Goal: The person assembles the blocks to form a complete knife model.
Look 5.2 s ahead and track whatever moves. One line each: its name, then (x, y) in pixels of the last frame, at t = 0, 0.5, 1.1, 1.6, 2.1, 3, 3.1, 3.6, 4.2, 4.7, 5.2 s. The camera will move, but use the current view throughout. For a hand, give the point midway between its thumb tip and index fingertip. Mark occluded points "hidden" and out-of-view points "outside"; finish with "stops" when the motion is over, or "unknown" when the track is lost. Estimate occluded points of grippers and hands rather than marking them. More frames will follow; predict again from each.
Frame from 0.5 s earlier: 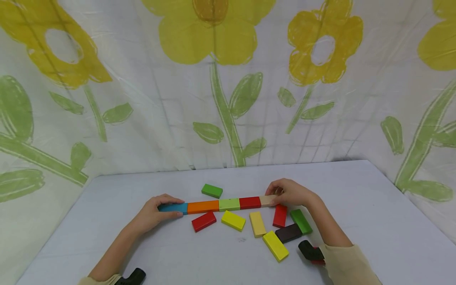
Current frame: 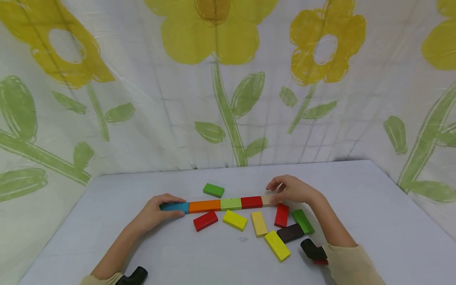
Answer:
right hand: (265, 197) (252, 189) (224, 191) (208, 205) (204, 217) (209, 220) (209, 220) stops

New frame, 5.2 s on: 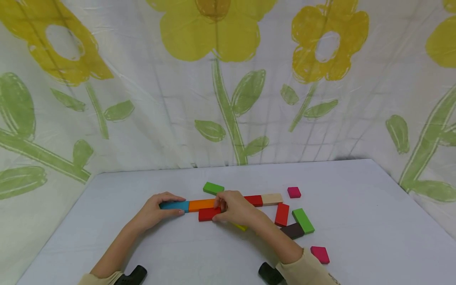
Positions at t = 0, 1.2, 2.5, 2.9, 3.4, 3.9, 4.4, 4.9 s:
yellow rectangular block: (241, 226) (237, 220) (232, 219) (218, 217) (211, 221) (210, 227) stops
right hand: (211, 216) (229, 219) (225, 219) (212, 217) (204, 222) (203, 228) stops

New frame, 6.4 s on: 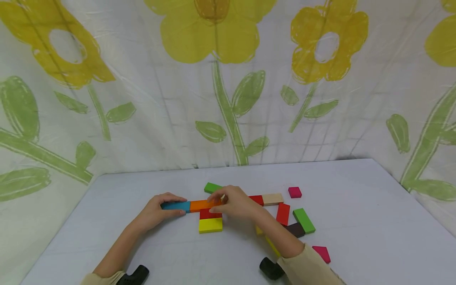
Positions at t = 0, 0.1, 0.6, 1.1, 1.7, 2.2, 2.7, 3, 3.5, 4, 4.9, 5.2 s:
green rectangular block: (212, 188) (212, 188) (212, 188) (214, 189) (214, 188) (212, 201) (208, 219) (209, 227) (209, 237) stops
right hand: (206, 207) (207, 203) (209, 186) (210, 189) (210, 189) (207, 202) (204, 220) (204, 228) (204, 238) stops

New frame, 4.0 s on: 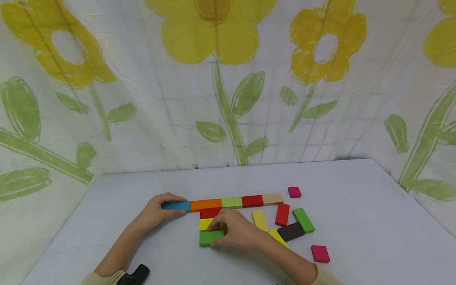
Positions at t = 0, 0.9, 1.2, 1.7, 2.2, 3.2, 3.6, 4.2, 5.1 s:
left hand: (183, 206) (184, 206) (183, 206) (183, 206) (184, 205) (184, 201) (195, 204) (208, 214) (210, 228)
right hand: (206, 240) (205, 240) (205, 239) (205, 239) (205, 239) (212, 233) (228, 223) (263, 210) (286, 227)

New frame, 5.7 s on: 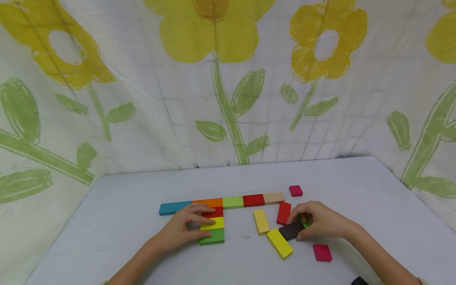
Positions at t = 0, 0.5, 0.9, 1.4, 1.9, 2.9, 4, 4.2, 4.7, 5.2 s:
dark brown rectangular block: (291, 230) (292, 226) (283, 216) (261, 198) (240, 191) (231, 207) (233, 212) stops
right hand: (290, 232) (289, 228) (280, 217) (258, 200) (237, 193) (227, 208) (230, 213) stops

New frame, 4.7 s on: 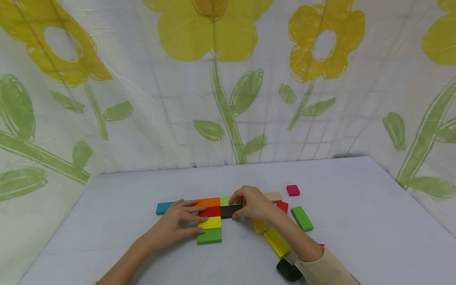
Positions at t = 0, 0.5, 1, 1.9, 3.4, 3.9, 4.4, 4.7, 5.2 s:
red rectangular block: (283, 207) (283, 207) (283, 207) (283, 207) (282, 218) (281, 219) (279, 215) (276, 210) (264, 201)
right hand: (228, 212) (227, 212) (229, 208) (263, 202) (276, 218) (276, 219) (275, 215) (272, 211) (259, 203)

